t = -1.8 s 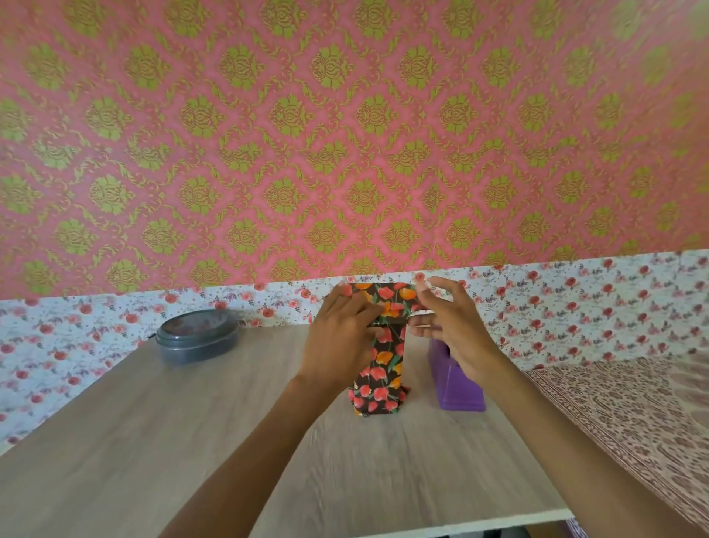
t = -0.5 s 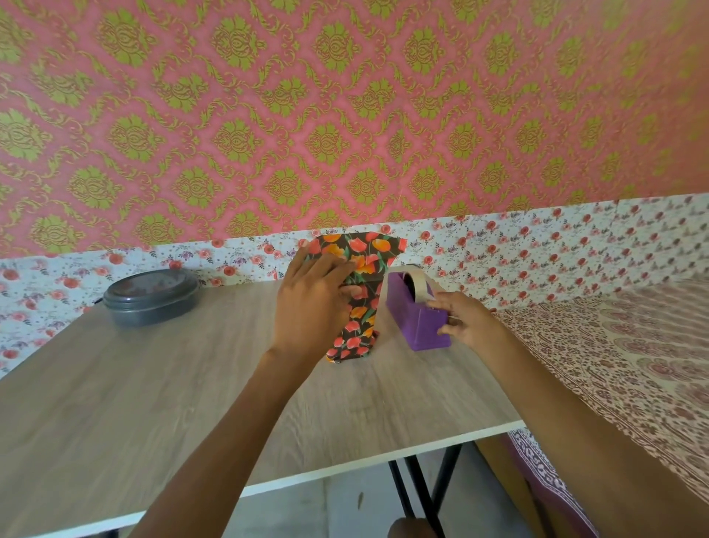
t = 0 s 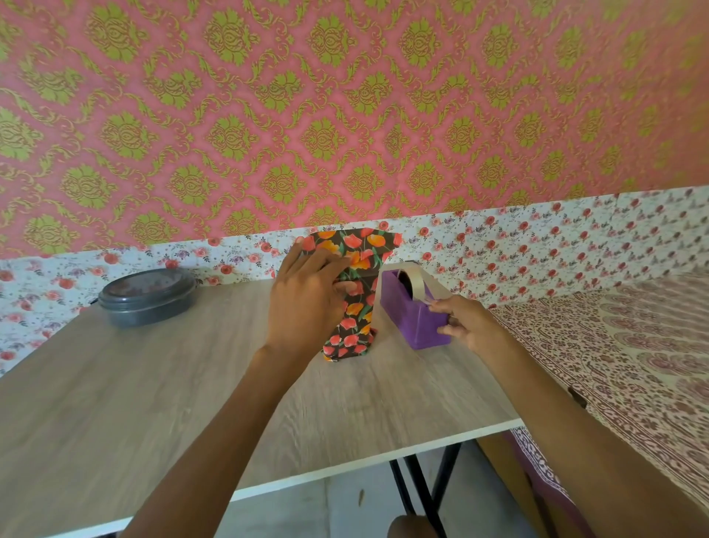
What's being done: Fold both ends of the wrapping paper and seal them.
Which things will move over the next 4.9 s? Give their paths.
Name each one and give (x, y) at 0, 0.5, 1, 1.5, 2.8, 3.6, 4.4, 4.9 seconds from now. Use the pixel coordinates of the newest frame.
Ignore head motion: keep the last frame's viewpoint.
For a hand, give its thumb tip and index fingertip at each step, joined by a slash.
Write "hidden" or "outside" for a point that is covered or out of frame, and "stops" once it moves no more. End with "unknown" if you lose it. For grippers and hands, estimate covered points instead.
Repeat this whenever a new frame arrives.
box wrapped in black floral paper: (353, 293) (352, 294) (353, 293) (348, 293) (356, 295) (340, 292) (302, 313) (285, 341)
left hand: (346, 279)/(344, 260) (345, 278)/(342, 260) (347, 277)/(343, 257) (358, 282)/(327, 225) (367, 293)/(347, 228) (314, 302)/(324, 262) (298, 279)/(290, 295) (272, 366)/(289, 351)
right hand: (429, 313)/(430, 308) (432, 312)/(433, 308) (439, 316)/(444, 318) (365, 226)/(355, 223) (350, 263)/(385, 256) (362, 260)/(367, 263) (308, 285)/(316, 275) (314, 357)/(308, 352)

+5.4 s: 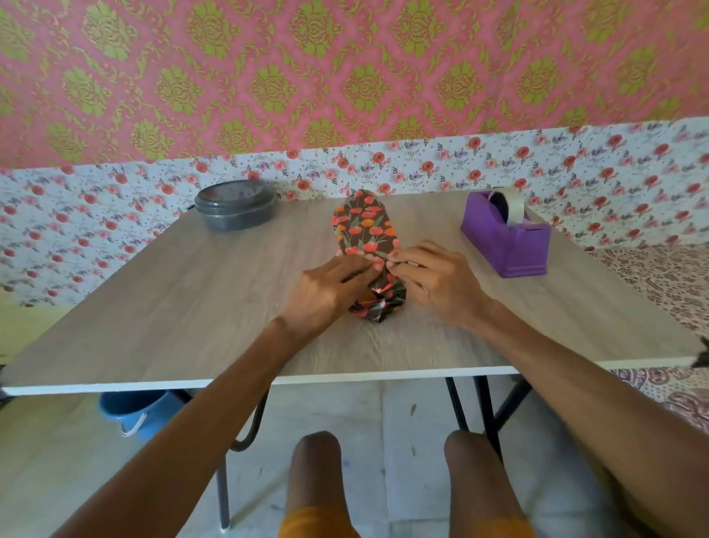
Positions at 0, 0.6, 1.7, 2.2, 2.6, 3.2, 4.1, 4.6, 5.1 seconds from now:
box wrapped in black floral paper: (369, 250) (368, 249) (371, 247) (421, 238) (427, 236) (427, 236) (428, 236) (428, 237) (421, 234)
left hand: (362, 277)/(375, 262) (370, 274)/(373, 265) (374, 281)/(367, 237) (437, 280)/(422, 235) (438, 274)/(424, 231) (437, 273)/(422, 230) (438, 271)/(422, 230) (438, 271)/(421, 229) (432, 273)/(421, 230)
right hand: (397, 266)/(393, 266) (389, 271)/(392, 265) (384, 282)/(393, 243) (442, 277)/(443, 238) (557, 213)/(564, 226) (519, 226)/(521, 227) (518, 246)/(525, 246) (508, 244)/(502, 220) (427, 268)/(434, 196)

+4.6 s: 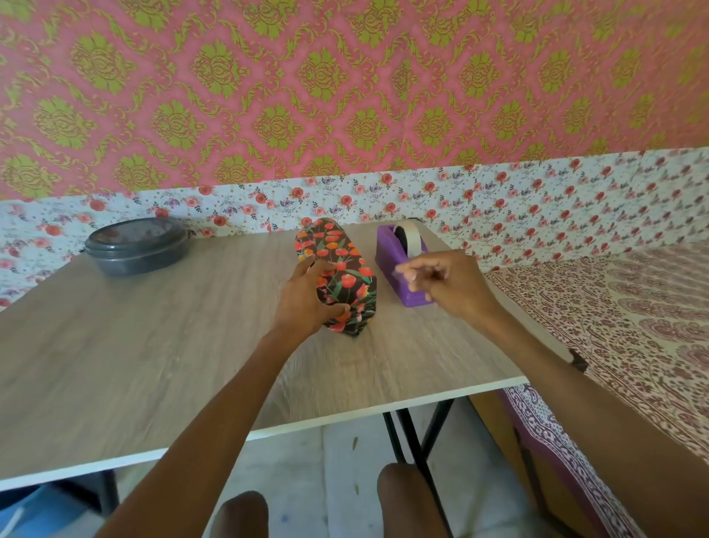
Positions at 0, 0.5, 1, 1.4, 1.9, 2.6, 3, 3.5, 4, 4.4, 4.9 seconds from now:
box wrapped in black floral paper: (338, 273) (329, 272) (326, 272) (323, 273) (330, 273) (331, 271) (331, 273) (333, 273) (286, 275) (277, 280) (302, 281)
left hand: (350, 306)/(332, 265) (345, 309)/(332, 266) (341, 307)/(332, 268) (340, 320)/(333, 267) (344, 297)/(332, 266) (341, 301)/(332, 266) (335, 304)/(332, 266) (339, 305)/(331, 268) (306, 301)/(262, 263) (293, 308)/(283, 260) (297, 271)/(288, 257)
right hand: (406, 278)/(400, 255) (338, 304)/(337, 235) (341, 298)/(328, 230) (342, 304)/(333, 227) (348, 290)/(358, 232) (353, 295)/(361, 263) (343, 300)/(363, 261) (348, 303)/(362, 260) (325, 308)/(300, 264) (300, 312)/(319, 316) (307, 259)/(306, 253)

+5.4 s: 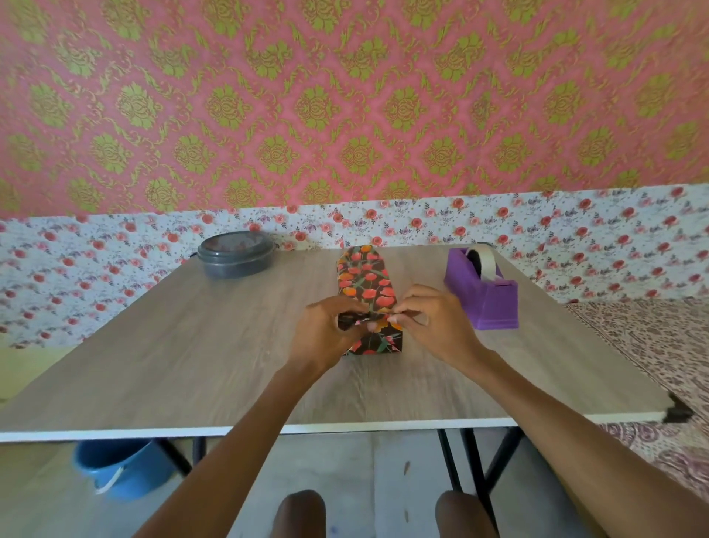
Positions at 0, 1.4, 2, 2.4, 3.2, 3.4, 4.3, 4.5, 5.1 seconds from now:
left hand: (373, 325)/(371, 308) (354, 326)/(363, 311) (341, 316)/(351, 309) (354, 313)/(355, 304) (358, 290)/(373, 284) (371, 299)/(371, 295) (359, 289)/(357, 299) (367, 302)/(356, 310) (362, 321)/(362, 309)
right hand: (390, 318)/(391, 314) (389, 323)/(387, 318) (386, 318)/(379, 312) (381, 319)/(386, 321) (368, 320)/(385, 316) (368, 320)/(378, 312) (369, 300)/(380, 308) (369, 298)/(380, 308) (380, 319)/(382, 314)

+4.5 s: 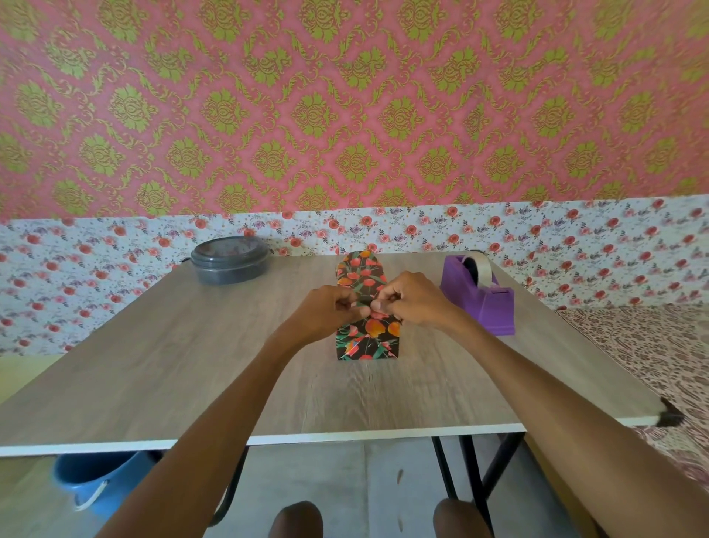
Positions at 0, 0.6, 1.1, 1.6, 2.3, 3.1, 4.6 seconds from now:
box wrapped in black floral paper: (367, 304) (367, 304) (366, 303) (368, 301) (367, 301) (363, 303) (427, 294)
left hand: (368, 308)/(357, 317) (363, 328)/(363, 315) (355, 332)/(364, 320) (350, 343)/(361, 329) (365, 351)/(362, 334) (369, 332)/(358, 302) (435, 333)/(414, 292)
right hand: (371, 305)/(381, 315) (381, 326)/(384, 321) (391, 327)/(381, 328) (386, 327)/(381, 330) (387, 333)/(385, 331) (369, 334)/(381, 300) (508, 266)/(503, 294)

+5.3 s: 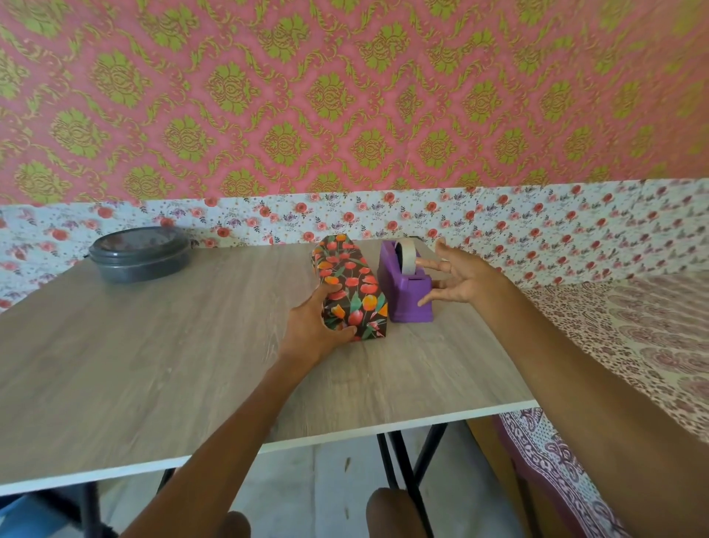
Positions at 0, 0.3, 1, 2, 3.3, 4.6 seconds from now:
left hand: (359, 325)/(336, 283) (359, 325)/(336, 283) (359, 325)/(336, 284) (360, 328)/(338, 289) (346, 339)/(336, 287) (356, 321)/(337, 287)
right hand: (433, 242)/(435, 255) (441, 244)/(440, 254) (412, 294)/(419, 292) (350, 331)/(347, 265) (356, 315)/(371, 256) (367, 324)/(372, 283)

